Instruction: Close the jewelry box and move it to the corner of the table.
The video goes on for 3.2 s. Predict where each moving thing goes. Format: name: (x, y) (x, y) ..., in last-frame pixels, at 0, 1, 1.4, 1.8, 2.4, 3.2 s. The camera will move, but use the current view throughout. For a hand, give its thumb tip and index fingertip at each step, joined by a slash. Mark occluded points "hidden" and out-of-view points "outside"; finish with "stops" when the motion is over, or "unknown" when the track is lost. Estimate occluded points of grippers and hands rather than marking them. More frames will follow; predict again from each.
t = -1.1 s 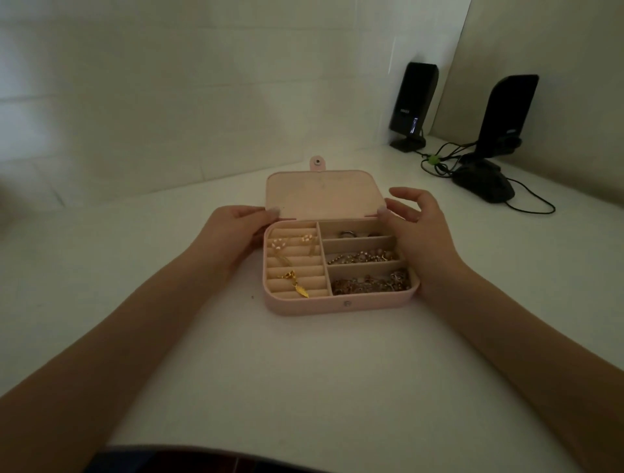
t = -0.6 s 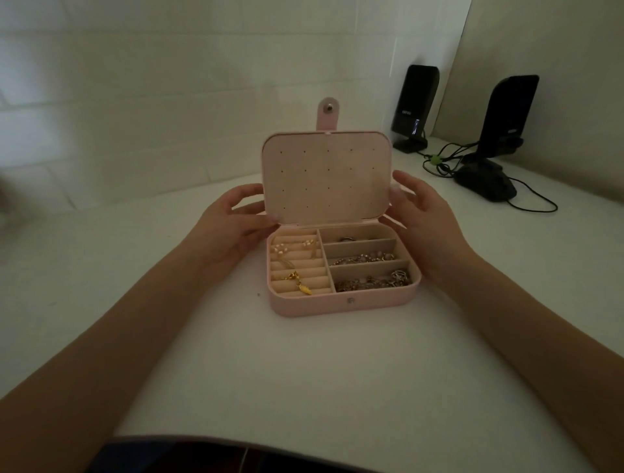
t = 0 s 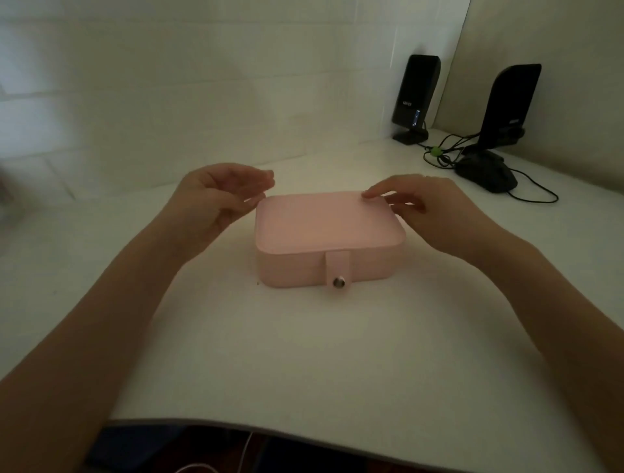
pink jewelry box: (331, 239) (320, 239) (321, 239) (318, 237) (311, 218) (78, 202)
left hand: (245, 215)/(266, 182) (287, 273)/(299, 181) (290, 271)/(299, 183) (289, 267)/(300, 183) (297, 247)/(255, 168) (42, 234)/(49, 201)
right hand: (403, 207)/(363, 196) (327, 284)/(325, 191) (327, 279)/(324, 190) (326, 270)/(322, 197) (358, 189)/(361, 179) (118, 171)/(143, 161)

